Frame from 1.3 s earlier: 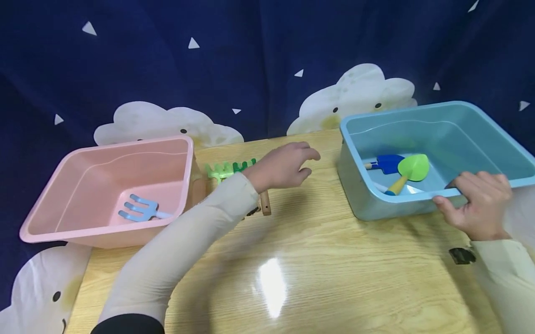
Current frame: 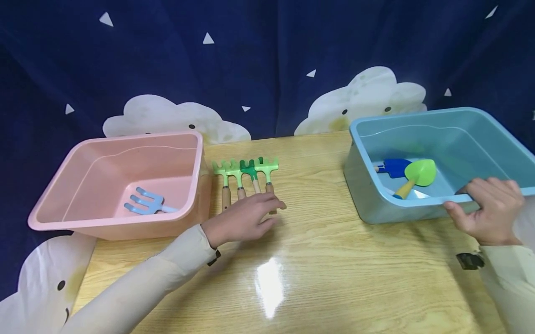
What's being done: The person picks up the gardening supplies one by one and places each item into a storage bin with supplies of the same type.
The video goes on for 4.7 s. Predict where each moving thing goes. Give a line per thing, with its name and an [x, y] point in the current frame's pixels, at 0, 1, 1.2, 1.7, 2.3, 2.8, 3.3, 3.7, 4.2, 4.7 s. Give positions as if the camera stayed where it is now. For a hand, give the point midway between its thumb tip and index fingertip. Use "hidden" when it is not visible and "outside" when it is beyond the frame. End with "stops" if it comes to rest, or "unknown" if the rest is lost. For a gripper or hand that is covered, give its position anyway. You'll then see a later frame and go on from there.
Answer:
left hand: [283, 214] [248, 206] [240, 202] [197, 195] [167, 197] [154, 196] [139, 205] [144, 212] stops
right hand: [459, 200] [452, 178] [434, 173] [362, 188] [310, 197] [304, 198] [300, 206] [292, 209] [299, 208] [314, 209]

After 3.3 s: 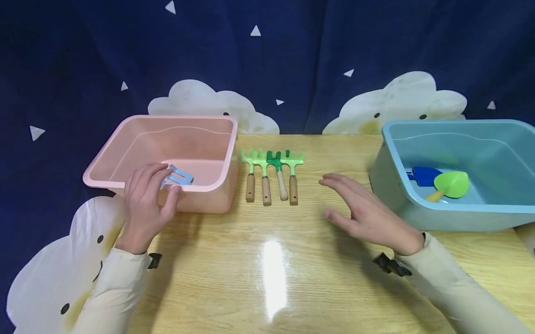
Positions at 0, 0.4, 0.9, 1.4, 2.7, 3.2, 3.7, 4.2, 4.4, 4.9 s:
right hand: [325, 197] [317, 199] [323, 201] [337, 204] [295, 180] [297, 181] [299, 184] [301, 180] stops

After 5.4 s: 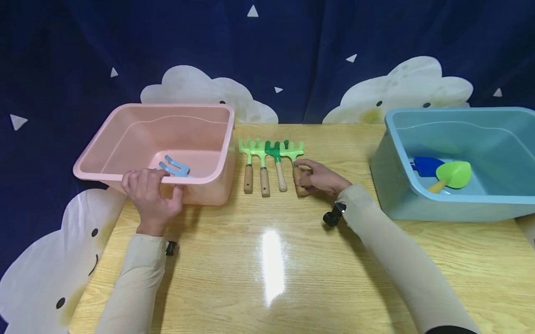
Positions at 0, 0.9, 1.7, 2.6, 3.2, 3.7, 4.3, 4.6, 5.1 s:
light green rake with wooden handle: [296, 167] [296, 167] [301, 165] [303, 155] [291, 150] [280, 141] [260, 124] [247, 118] [230, 116]
right hand: [298, 173] [299, 174] [303, 172] [304, 166] [298, 163] [287, 155] [270, 143] [258, 138] [242, 135]

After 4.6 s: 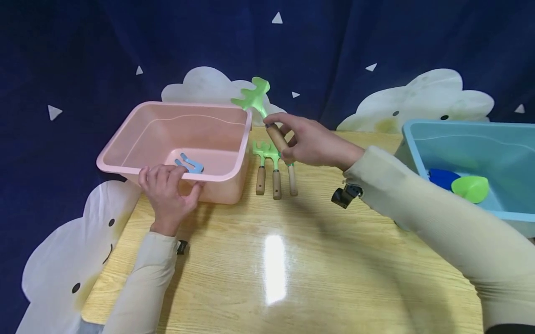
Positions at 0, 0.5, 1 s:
light green rake with wooden handle: [267, 121] [251, 118] [211, 106]
right hand: [276, 141] [261, 137] [222, 123]

